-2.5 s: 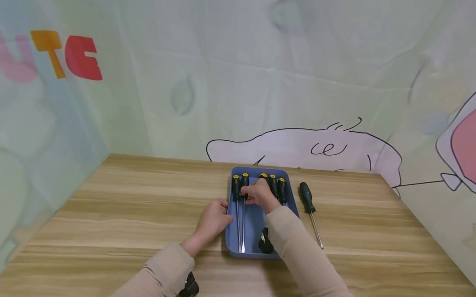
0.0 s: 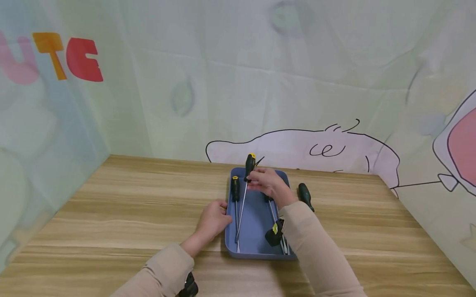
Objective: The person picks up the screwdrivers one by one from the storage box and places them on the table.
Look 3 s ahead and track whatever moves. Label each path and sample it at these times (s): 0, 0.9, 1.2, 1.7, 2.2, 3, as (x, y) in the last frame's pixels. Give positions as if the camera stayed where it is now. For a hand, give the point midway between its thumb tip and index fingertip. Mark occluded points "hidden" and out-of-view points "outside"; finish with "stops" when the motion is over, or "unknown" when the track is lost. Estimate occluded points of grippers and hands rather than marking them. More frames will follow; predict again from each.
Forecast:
black and yellow flathead screwdriver: (245, 194) (247, 189) (249, 187) (252, 183) (257, 181) (269, 180)
right hand: (241, 173) (245, 169) (246, 167) (249, 166) (254, 163) (265, 162)

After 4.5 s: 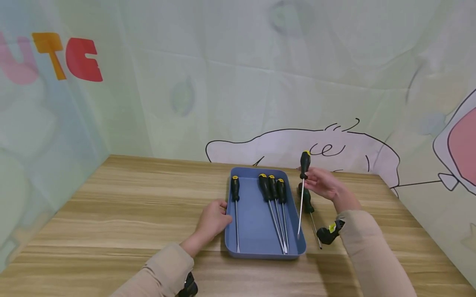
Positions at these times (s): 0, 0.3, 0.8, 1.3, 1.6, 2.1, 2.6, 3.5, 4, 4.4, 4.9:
black and yellow flathead screwdriver: (302, 192) (309, 196) (318, 204) (323, 208) (325, 211) (324, 215) stops
right hand: (294, 172) (299, 176) (304, 183) (310, 188) (312, 192) (311, 197) (308, 199) (309, 199) (311, 199) (309, 196) (305, 191)

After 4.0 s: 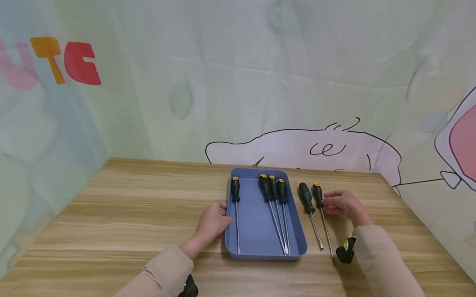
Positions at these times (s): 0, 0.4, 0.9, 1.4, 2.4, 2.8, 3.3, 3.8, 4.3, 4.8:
right hand: (312, 199) (310, 196) (306, 192) (301, 190) (284, 187) (276, 186) (271, 185) (265, 185) (257, 186) (250, 188)

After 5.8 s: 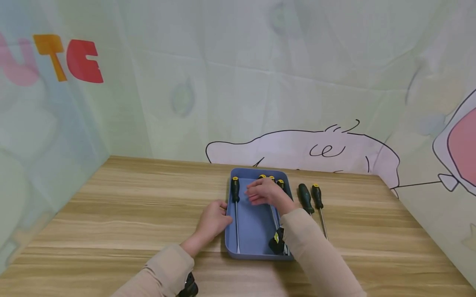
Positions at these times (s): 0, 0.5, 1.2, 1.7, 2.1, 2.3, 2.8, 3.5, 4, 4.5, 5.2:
black and yellow flathead screwdriver: (237, 210) (237, 210) (237, 210) (234, 209) (233, 208) (233, 207) (233, 207) (235, 205) (236, 203) (239, 199) (244, 196)
right hand: (238, 189) (231, 192) (227, 194) (228, 192) (226, 192) (224, 192) (226, 192) (228, 189) (229, 185) (230, 181) (235, 178)

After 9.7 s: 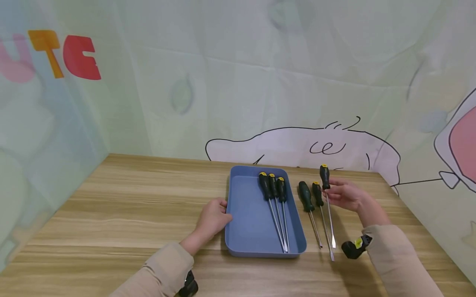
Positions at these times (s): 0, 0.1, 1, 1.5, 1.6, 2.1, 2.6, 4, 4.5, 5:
black and yellow flathead screwdriver: (328, 202) (329, 203) (336, 212) (334, 214) (334, 214) (334, 216) (331, 211) stops
right hand: (314, 185) (315, 186) (320, 198) (318, 202) (318, 202) (320, 203) (320, 204) (306, 192) (292, 199) (285, 206)

